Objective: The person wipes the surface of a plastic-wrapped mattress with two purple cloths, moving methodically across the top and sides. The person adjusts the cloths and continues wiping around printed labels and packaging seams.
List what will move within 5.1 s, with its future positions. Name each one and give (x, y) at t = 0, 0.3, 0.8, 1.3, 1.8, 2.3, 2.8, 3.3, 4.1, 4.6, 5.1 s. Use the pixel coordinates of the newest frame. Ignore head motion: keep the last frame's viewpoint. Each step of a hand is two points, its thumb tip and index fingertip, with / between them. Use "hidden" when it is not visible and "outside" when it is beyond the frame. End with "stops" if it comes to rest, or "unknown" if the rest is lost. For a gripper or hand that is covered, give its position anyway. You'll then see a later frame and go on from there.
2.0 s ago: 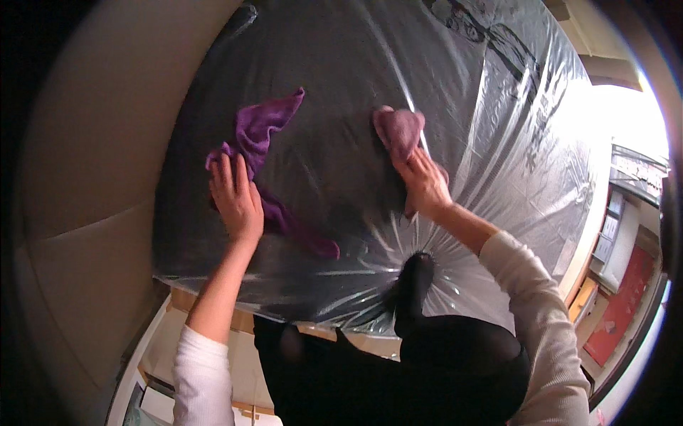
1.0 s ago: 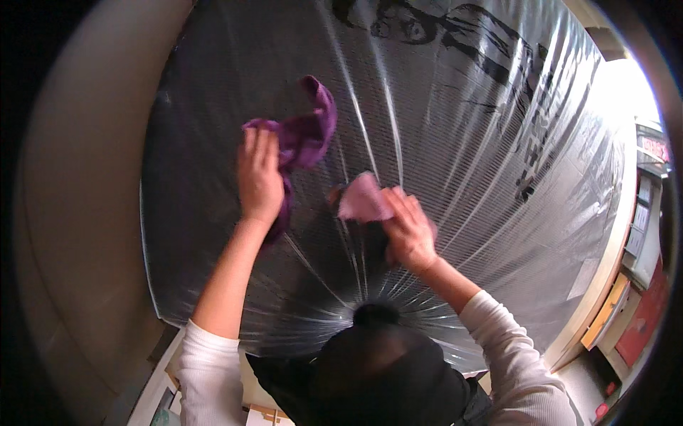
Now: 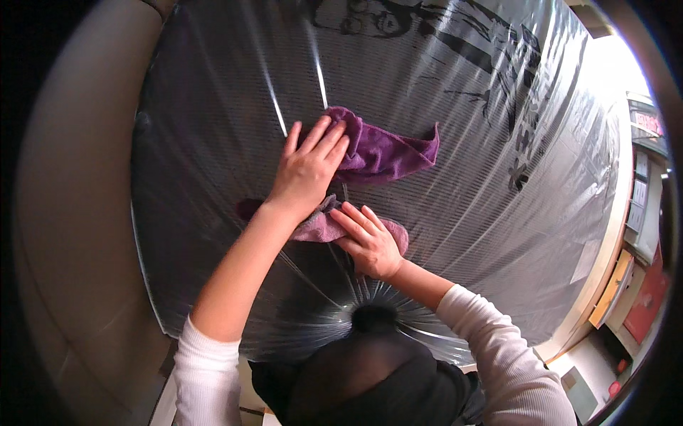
long bright purple cloth: (350, 154) (331, 159) (307, 119) (266, 91) (210, 73) (187, 67) (202, 73) (307, 60) (356, 88) (426, 129) (297, 146)
pink and gray-purple cloth: (344, 226) (344, 236) (284, 219) (231, 180) (247, 182) (245, 182) (248, 183) (240, 182) (234, 182) stops
left hand: (340, 162)/(354, 136) (365, 254)/(362, 231) (291, 231)/(265, 206) (261, 190)/(222, 144) (278, 198)/(235, 145) (282, 199)/(241, 155) (281, 199)/(242, 151) (275, 202)/(228, 152) (268, 204)/(221, 148) (263, 202)/(216, 144) (261, 198)/(217, 142)
right hand: (351, 253)/(339, 240) (360, 189)/(376, 154) (317, 126)/(313, 98) (262, 122)/(250, 96) (205, 103)/(193, 88) (175, 69)/(170, 58) (196, 75)/(180, 68) (306, 83)/(299, 54) (363, 126)/(354, 95) (443, 138)/(434, 112) (321, 198)/(302, 179)

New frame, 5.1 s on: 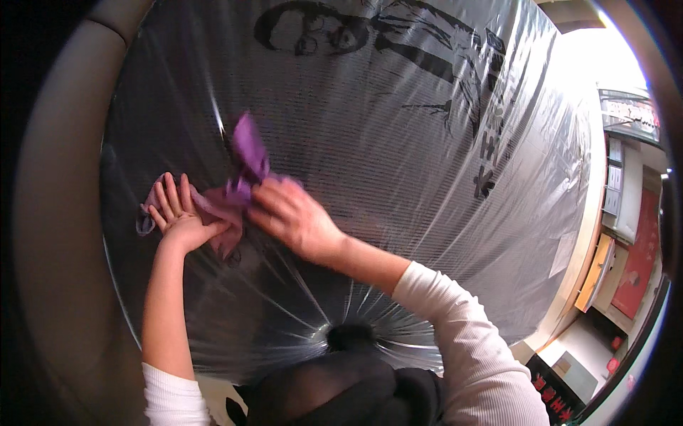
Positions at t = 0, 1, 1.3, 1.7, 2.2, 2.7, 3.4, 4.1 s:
long bright purple cloth: (254, 176) (401, 94) (405, 91) (403, 93) (408, 91) (413, 85) (426, 84) (407, 91)
pink and gray-purple cloth: (196, 213) (203, 216) (244, 226) (269, 240) (229, 310) (223, 295) (189, 314) (243, 189)
left hand: (226, 228)/(180, 173) (240, 227)/(208, 189) (296, 262)/(291, 232) (293, 274)/(286, 266) (191, 343)/(176, 326) (247, 321)/(236, 315) (194, 323)/(171, 322) (255, 222)/(237, 193)
right hand: (282, 227)/(262, 209) (407, 102)/(398, 74) (408, 101)/(399, 74) (409, 98)/(399, 72) (413, 99)/(403, 71) (416, 91)/(411, 67) (427, 87)/(423, 64) (413, 95)/(405, 70)

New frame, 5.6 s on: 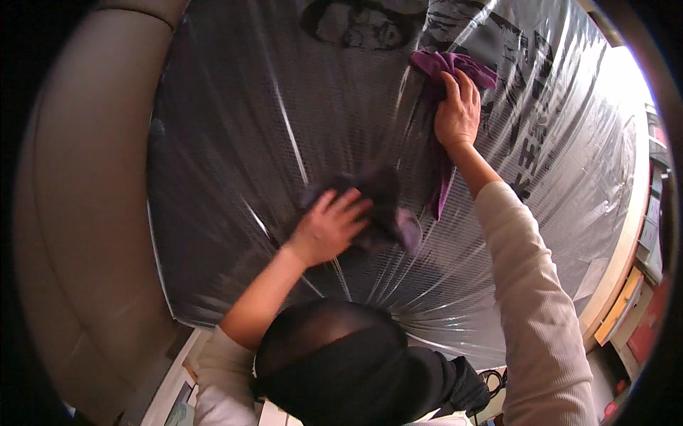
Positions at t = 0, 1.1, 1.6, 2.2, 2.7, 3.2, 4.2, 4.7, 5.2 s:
long bright purple cloth: (446, 91) (445, 85) (450, 80) (445, 85) (385, 56) (179, 40) (365, 6) (342, 78) (345, 84)
pink and gray-purple cloth: (363, 211) (317, 181) (321, 168) (305, 152) (363, 166) (381, 180) (342, 134) (348, 163) (338, 159)
left hand: (349, 242)/(365, 220) (315, 230)/(310, 187) (279, 209)/(302, 178) (282, 211)/(302, 172) (338, 200)/(363, 172) (316, 230)/(337, 225) (313, 179)/(336, 146) (314, 197)/(343, 180) (281, 169)/(316, 173)
right hand: (446, 101)/(443, 72) (440, 105)/(436, 75) (442, 100)/(441, 71) (449, 114)/(443, 81) (389, 81)/(376, 58) (179, 71)/(172, 67) (389, 24)/(385, 1) (374, 107)/(350, 84) (349, 126)/(331, 109)

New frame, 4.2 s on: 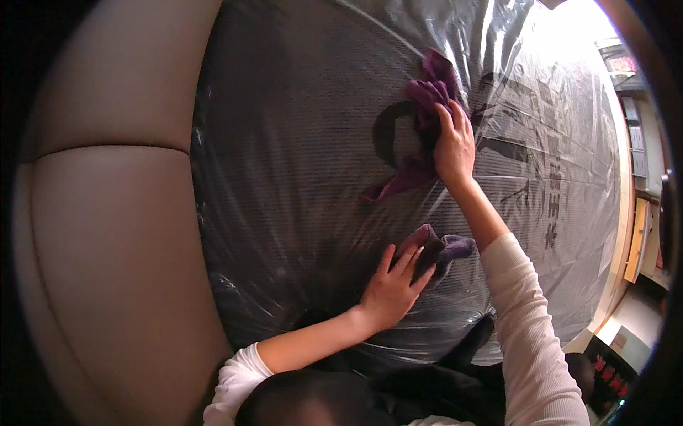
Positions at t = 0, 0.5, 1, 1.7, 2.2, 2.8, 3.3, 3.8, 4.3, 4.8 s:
long bright purple cloth: (427, 117) (427, 205) (433, 212) (478, 244) (534, 211) (533, 221) (542, 236) (551, 216) (566, 190) (566, 190)
pink and gray-purple cloth: (431, 251) (441, 274) (436, 275) (455, 293) (473, 294) (477, 296) (508, 273) (501, 273) (506, 274) (507, 252)
left hand: (416, 294)/(433, 265) (422, 309)/(443, 290) (398, 301)/(425, 293) (456, 321)/(474, 318) (471, 308)/(485, 303) (473, 311)/(487, 305) (499, 269)/(516, 263) (495, 282)/(509, 275) (485, 253)/(491, 246) (505, 222)/(498, 227)
right hand: (445, 130)/(439, 104) (452, 222)/(433, 207) (436, 244)/(420, 234) (481, 283)/(476, 265) (526, 233)/(529, 214) (539, 227)/(534, 213) (535, 265)/(539, 249) (551, 227)/(555, 210) (516, 235)/(526, 219) (516, 262)/(515, 249)

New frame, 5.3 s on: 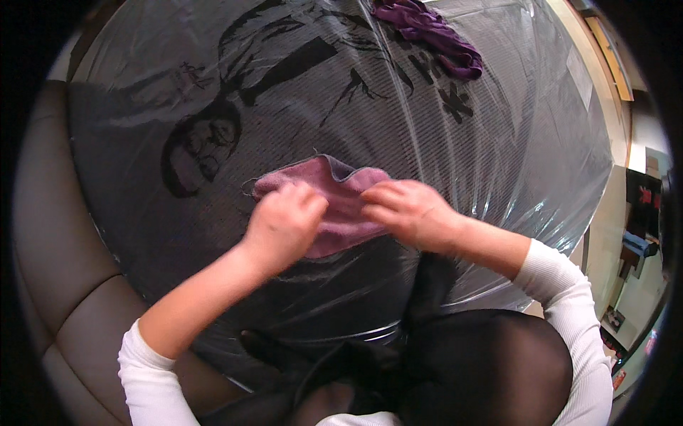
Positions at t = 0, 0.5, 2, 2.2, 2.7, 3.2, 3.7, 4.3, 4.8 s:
pink and gray-purple cloth: (329, 204) (329, 249) (228, 177) (215, 123) (344, 228) (319, 112) (260, 191) (368, 150) (335, 133)
left hand: (313, 217)/(318, 205) (323, 305)/(338, 281) (205, 227)/(213, 195) (219, 182)/(218, 142) (314, 268)/(334, 239) (318, 177)/(324, 124) (271, 230)/(256, 189) (369, 208)/(372, 160) (342, 176)/(331, 131)
right hand: (383, 222)/(370, 209) (396, 287)/(368, 282) (265, 194)/(243, 195) (252, 128)/(228, 127) (380, 228)/(361, 231) (358, 134)/(341, 128) (303, 220)/(285, 215) (390, 191)/(380, 168) (349, 163)/(336, 138)

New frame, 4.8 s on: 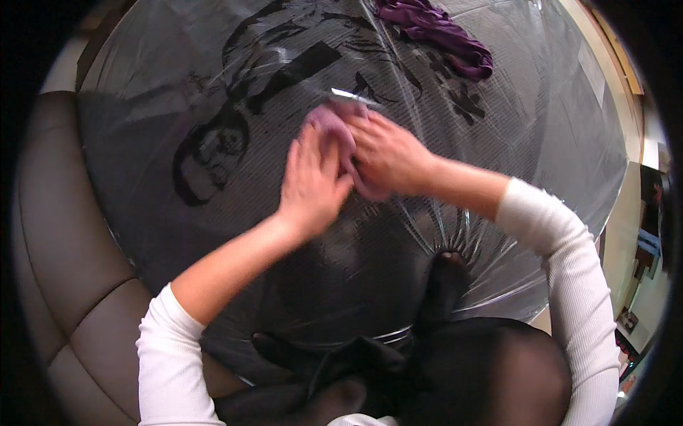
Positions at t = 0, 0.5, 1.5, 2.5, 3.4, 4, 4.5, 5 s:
pink and gray-purple cloth: (341, 136) (373, 78) (325, 236) (234, 278) (228, 314) (184, 179) (226, 173) (281, 154)
left hand: (349, 181)/(337, 135) (310, 159)/(300, 119) (274, 265)/(272, 220) (187, 252)/(189, 239) (162, 266)/(154, 251) (217, 205)/(194, 174) (257, 215)/(259, 170) (318, 178)/(338, 140)
right hand: (356, 167)/(342, 142) (406, 133)/(399, 100) (366, 264)/(335, 268) (253, 306)/(235, 310) (234, 335)/(229, 336) (236, 193)/(205, 188) (303, 215)/(287, 210) (341, 233)/(345, 228)

